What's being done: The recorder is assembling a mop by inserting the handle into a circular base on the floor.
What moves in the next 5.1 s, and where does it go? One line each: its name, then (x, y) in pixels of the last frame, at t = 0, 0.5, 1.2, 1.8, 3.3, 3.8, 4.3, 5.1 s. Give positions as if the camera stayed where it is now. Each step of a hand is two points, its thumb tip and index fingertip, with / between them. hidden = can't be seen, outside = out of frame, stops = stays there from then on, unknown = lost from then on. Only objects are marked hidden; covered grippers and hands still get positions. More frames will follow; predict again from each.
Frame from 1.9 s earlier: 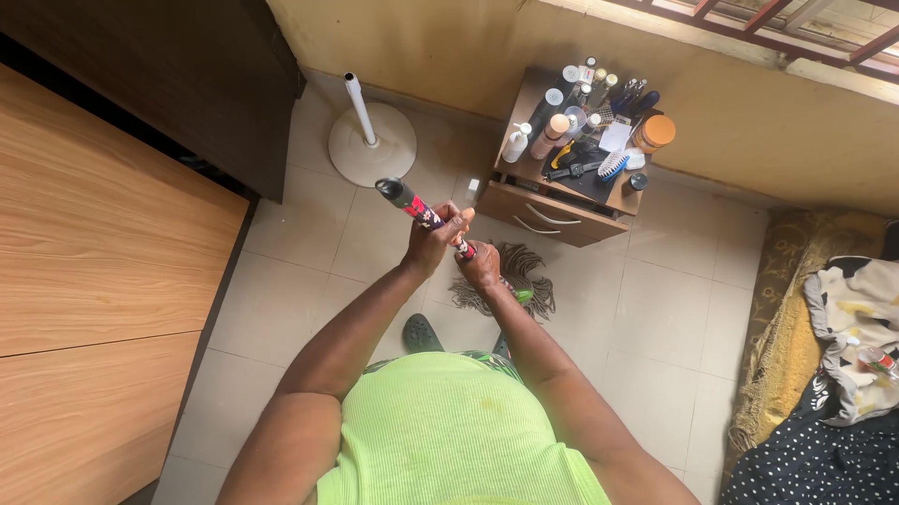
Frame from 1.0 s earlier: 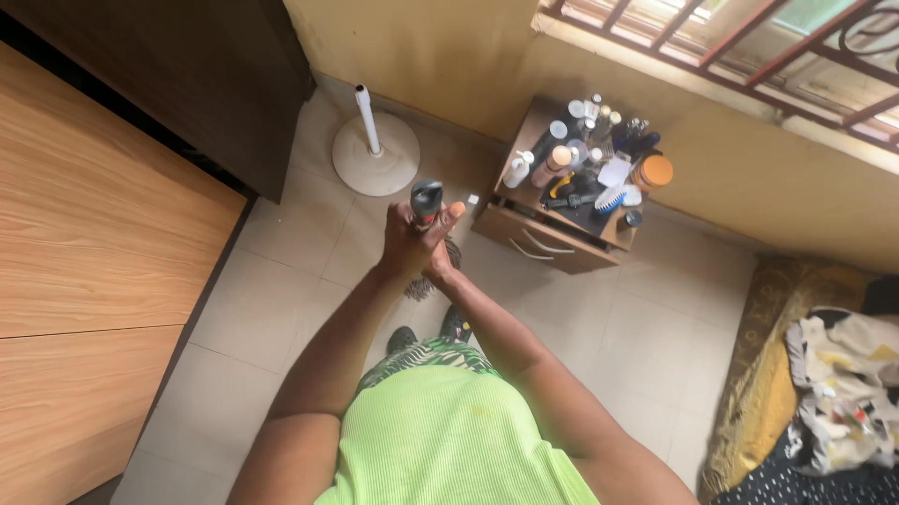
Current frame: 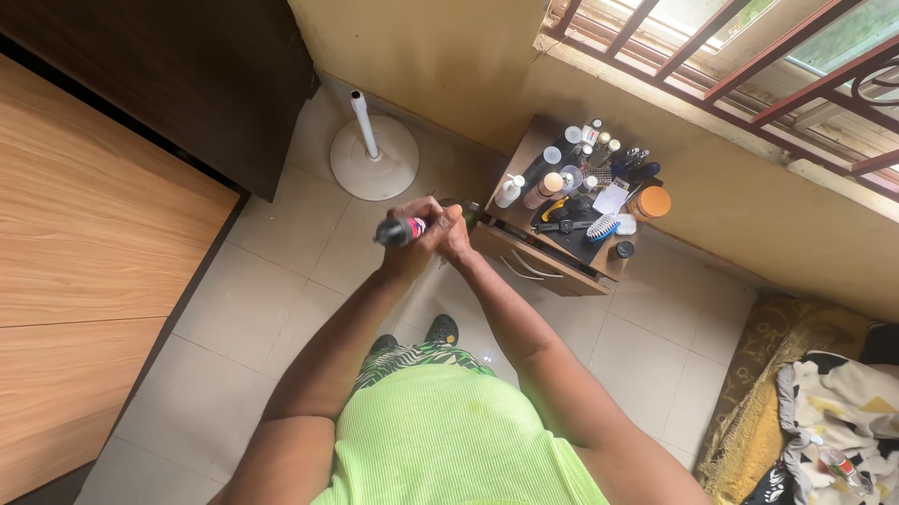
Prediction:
string mop with floral handle: (421, 226) (405, 219) (386, 219) (353, 191) (413, 147) (412, 155) (401, 147) (396, 135)
left hand: (457, 211)/(442, 229) (439, 197)/(421, 226) (403, 209)/(387, 216) (362, 183)/(341, 202) (441, 122)/(419, 146) (440, 127)/(414, 147) (435, 122)/(407, 145) (422, 107)/(403, 135)
right hand: (416, 223)/(419, 217) (399, 245)/(405, 246) (401, 203)/(404, 207) (354, 223)/(358, 227) (395, 181)/(403, 179) (424, 179)/(429, 185) (406, 137)/(403, 152) (382, 178)/(387, 173)

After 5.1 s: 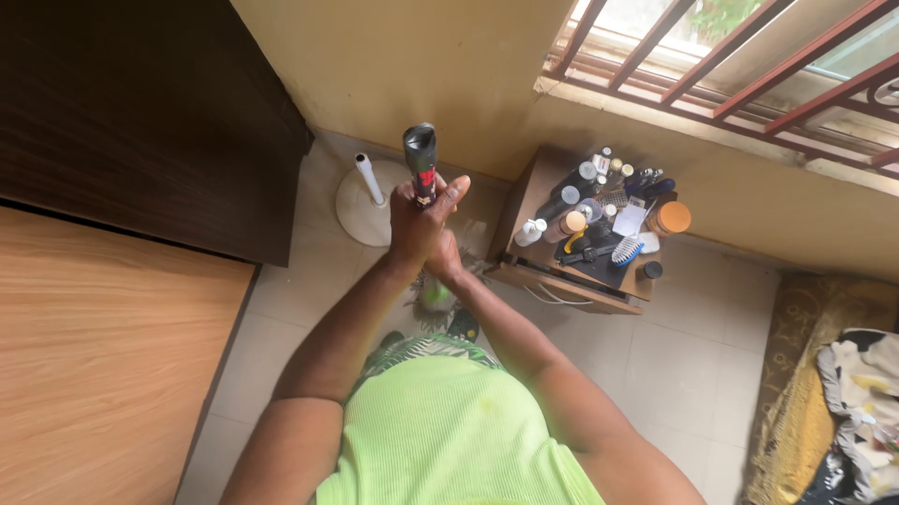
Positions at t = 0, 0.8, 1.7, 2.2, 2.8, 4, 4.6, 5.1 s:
string mop with floral handle: (426, 201) (431, 225) (420, 235) (400, 242) (398, 243) (392, 273) (321, 298) (246, 322)
left hand: (463, 183)/(446, 210) (469, 208)/(443, 232) (457, 217)/(434, 237) (433, 228)/(409, 249) (428, 227)/(414, 250) (421, 246)/(412, 258) (327, 278)/(331, 294) (226, 308)/(229, 318)
right hand: (410, 238)/(412, 231) (424, 223)/(426, 215) (428, 210)/(418, 224) (393, 235)/(399, 229) (393, 249)/(394, 235) (390, 279)/(383, 270) (332, 319)/(332, 300) (260, 345)/(256, 328)

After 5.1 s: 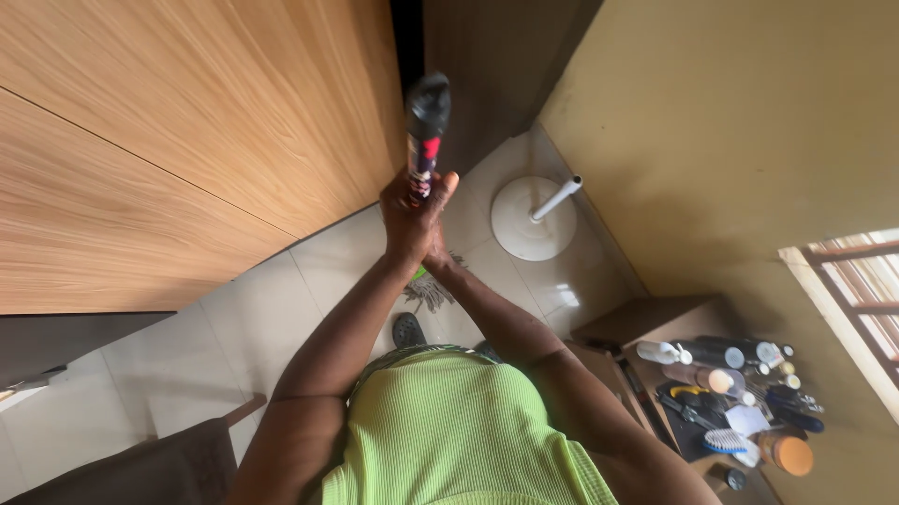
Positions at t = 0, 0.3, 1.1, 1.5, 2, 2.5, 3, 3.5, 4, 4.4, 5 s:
string mop with floral handle: (420, 194) (395, 169) (351, 146) (344, 154) (344, 140) (340, 130) (329, 117) (329, 119) (325, 112) stops
left hand: (453, 177)/(438, 184) (421, 158)/(410, 165) (358, 140)/(353, 142) (353, 140)/(348, 146) (354, 136)/(347, 138) (350, 131)/(344, 130) (340, 118)/(332, 116) (346, 123)/(329, 120) (330, 105)/(328, 115) (332, 104)/(327, 113) (340, 108)/(334, 114)
right hand: (395, 215)/(399, 200) (368, 182)/(366, 180) (347, 160)/(337, 167) (342, 181)/(342, 170) (344, 176)/(349, 166) (334, 157)/(342, 146) (330, 140)/(337, 135) (332, 141)/(342, 137) stops

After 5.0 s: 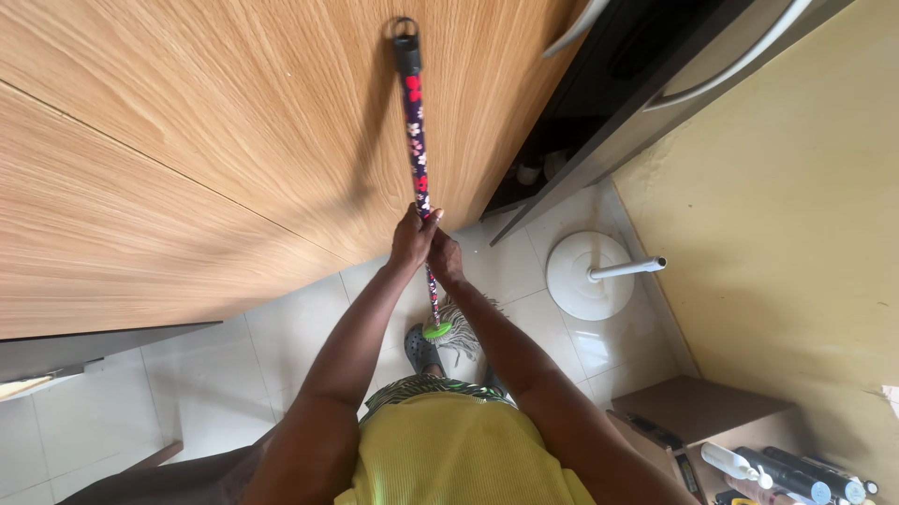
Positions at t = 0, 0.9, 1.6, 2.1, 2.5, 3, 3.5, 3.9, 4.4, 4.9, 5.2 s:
string mop with floral handle: (423, 203) (440, 211) (424, 220) (427, 223) (410, 227) (415, 223) (426, 218) (428, 216) (438, 214) (471, 204) (474, 203)
left hand: (439, 212)/(429, 213) (450, 225)/(430, 211) (442, 230)/(424, 224) (439, 235)/(413, 223) (429, 234)/(410, 229) (433, 232)/(411, 224) (437, 229)/(410, 217) (440, 227)/(414, 215) (462, 228)/(437, 211) (490, 223)/(458, 193) (489, 222)/(459, 194)
right hand: (425, 232)/(424, 230) (428, 236)/(439, 215) (420, 243)/(421, 235) (417, 247)/(426, 221) (409, 254)/(411, 228) (413, 254)/(421, 222) (419, 249)/(427, 224) (420, 246)/(430, 220) (434, 236)/(439, 217) (453, 230)/(460, 213) (454, 228)/(460, 212)

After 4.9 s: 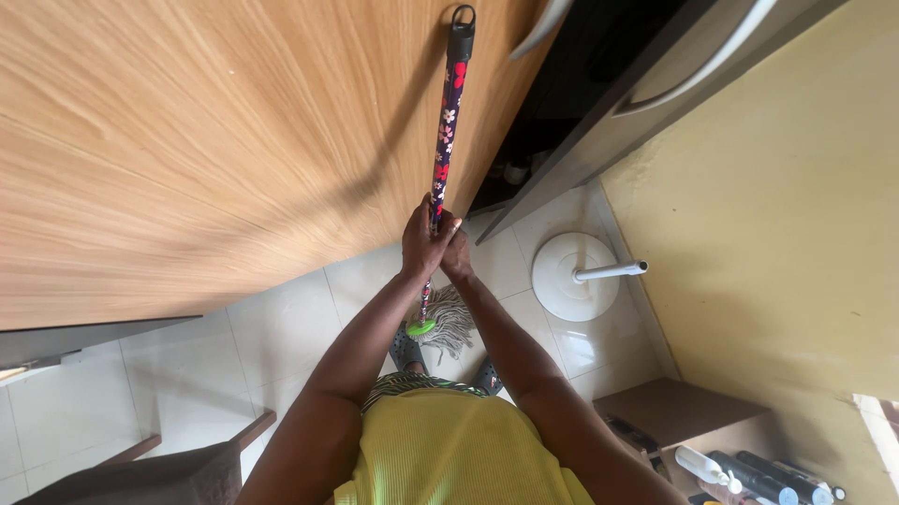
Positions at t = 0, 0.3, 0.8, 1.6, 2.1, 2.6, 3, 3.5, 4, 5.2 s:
string mop with floral handle: (437, 199) (440, 198) (443, 195) (422, 206) (431, 240) (441, 320) stops
left hand: (459, 220)/(429, 191) (460, 219)/(431, 192) (459, 221)/(430, 192) (438, 235)/(410, 208) (448, 268)/(425, 243) (486, 327)/(471, 304) (525, 358)/(509, 333) (536, 371)/(524, 345) (525, 374)/(517, 348) (649, 362)/(637, 338)
right hand: (427, 228)/(435, 213) (428, 226)/(435, 211) (428, 227)/(437, 208) (412, 235)/(436, 210) (429, 267)/(450, 243) (477, 329)/(485, 305) (516, 364)/(526, 338) (521, 374)/(534, 352) (511, 375)/(525, 354) (635, 367)/(647, 347)

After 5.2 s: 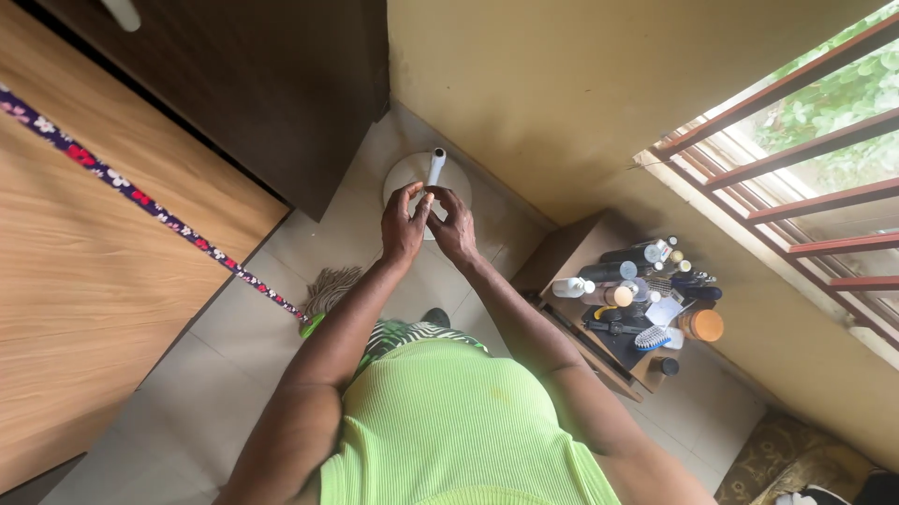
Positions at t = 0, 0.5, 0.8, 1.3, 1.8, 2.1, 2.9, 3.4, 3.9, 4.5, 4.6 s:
left hand: (430, 196)/(419, 184) (430, 152)/(420, 143) (416, 113)/(407, 102) (434, 97)/(424, 88) (451, 83)/(440, 84) (445, 76)/(437, 83) (437, 80)/(436, 91) (436, 87)/(437, 97) (435, 90)/(437, 102) stops
right hand: (421, 206)/(427, 186) (420, 163)/(431, 144) (408, 120)/(418, 106) (428, 100)/(436, 87) (453, 86)/(456, 70) (450, 96)/(450, 75) (434, 100)/(438, 87) (431, 108)/(438, 95) (429, 102)/(434, 103) (434, 110)/(436, 109) (434, 113)/(436, 108)

